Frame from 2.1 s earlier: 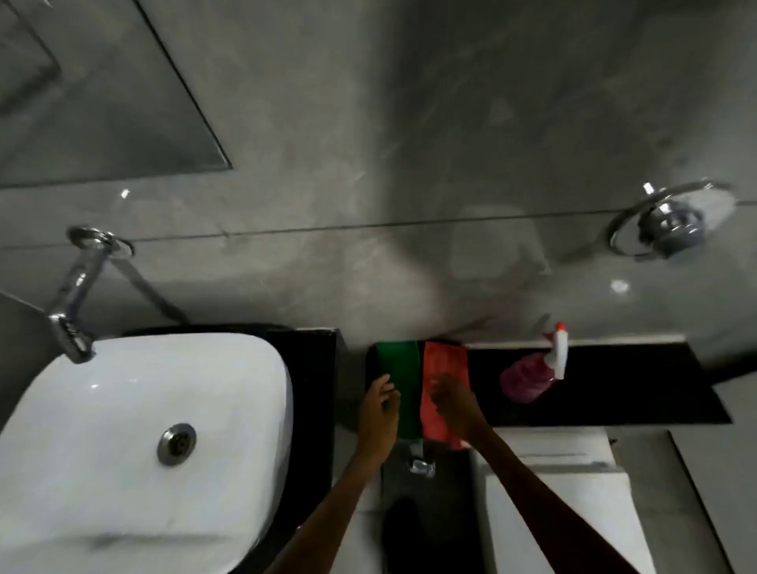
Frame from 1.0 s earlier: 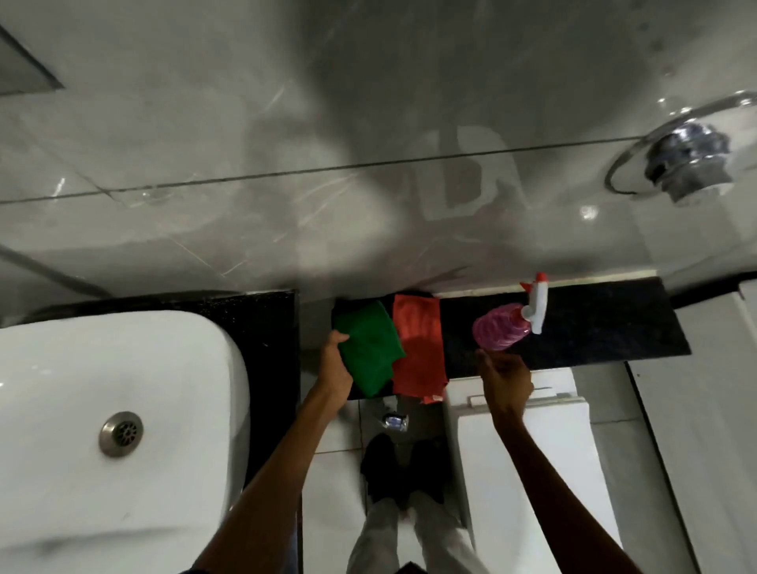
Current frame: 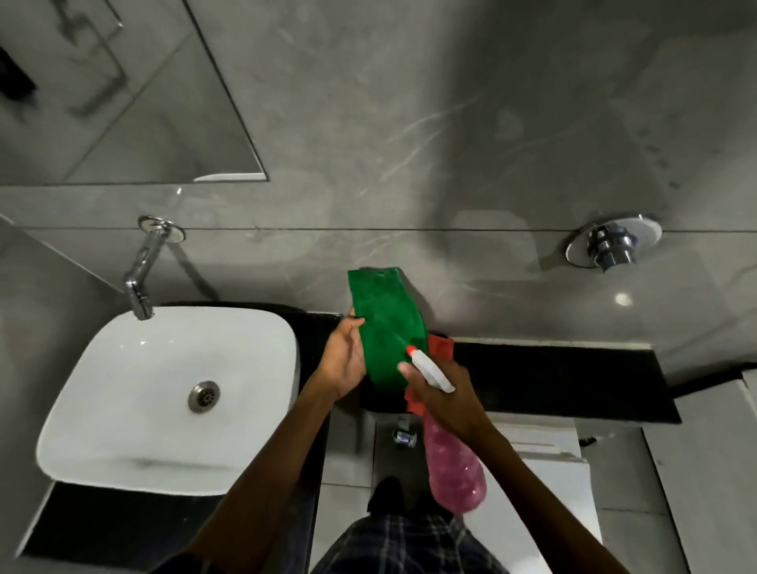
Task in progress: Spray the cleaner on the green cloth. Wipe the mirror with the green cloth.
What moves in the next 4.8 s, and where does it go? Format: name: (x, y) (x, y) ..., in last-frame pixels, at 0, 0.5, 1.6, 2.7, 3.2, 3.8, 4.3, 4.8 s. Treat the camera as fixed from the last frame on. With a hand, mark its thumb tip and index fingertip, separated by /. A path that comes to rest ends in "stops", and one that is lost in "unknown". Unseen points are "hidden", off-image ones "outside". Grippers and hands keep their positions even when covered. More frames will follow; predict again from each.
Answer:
green cloth: (387, 327) (372, 318) (385, 342) (294, 328) outside outside outside outside
pink spray bottle: (448, 444) (452, 431) (488, 365) (504, 367) stops
left hand: (366, 322)/(376, 310) (347, 312)/(360, 294) (361, 332)/(375, 315) (257, 311)/(284, 285) outside outside outside outside
right hand: (403, 372)/(406, 379) (401, 362)/(412, 366) (475, 338)/(496, 321) (273, 286)/(259, 298) outside outside outside outside

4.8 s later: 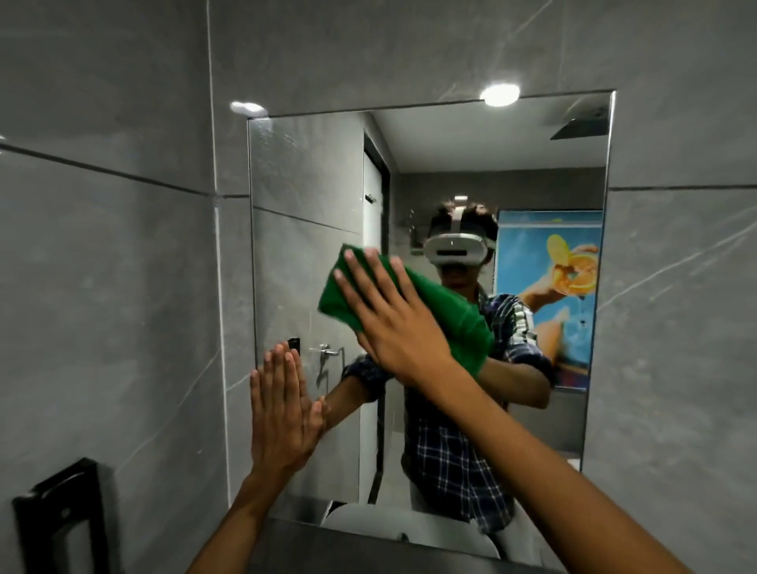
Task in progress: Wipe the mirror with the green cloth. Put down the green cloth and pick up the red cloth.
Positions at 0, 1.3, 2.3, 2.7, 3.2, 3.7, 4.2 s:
green cloth: (402, 310) (460, 223) (469, 323) outside outside outside outside
left hand: (313, 398)/(289, 353) (312, 341)/(287, 292) (308, 341)/(285, 294) (334, 466)/(312, 417) outside outside outside
right hand: (358, 323)/(347, 268) (411, 195)/(460, 143) (422, 327)/(411, 272) (453, 564)/(434, 533) outside outside outside

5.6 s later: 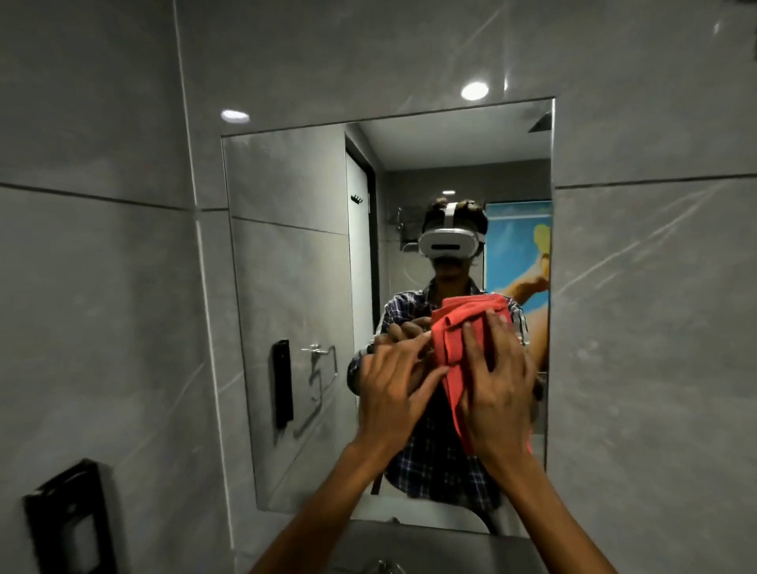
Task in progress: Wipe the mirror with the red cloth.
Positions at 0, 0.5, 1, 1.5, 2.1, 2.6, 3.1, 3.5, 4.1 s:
red cloth: (471, 361) (393, 338) (433, 237) (454, 229) (475, 164) (264, 229) (498, 218) (367, 328) outside
left hand: (441, 370)/(422, 330) (297, 361)/(267, 325) (300, 361)/(270, 323) (301, 360)/(272, 322) (300, 363)/(274, 323) (301, 361)/(275, 324) (304, 361)/(274, 323) (301, 358)/(270, 320) outside
right hand: (454, 361)/(478, 320) (354, 329)/(370, 283) (412, 222)/(442, 181) (439, 209)/(479, 171) (455, 144)/(501, 103) (235, 238)/(209, 197) (483, 211)/(517, 162) (345, 337)/(332, 289) outside/(458, 554)

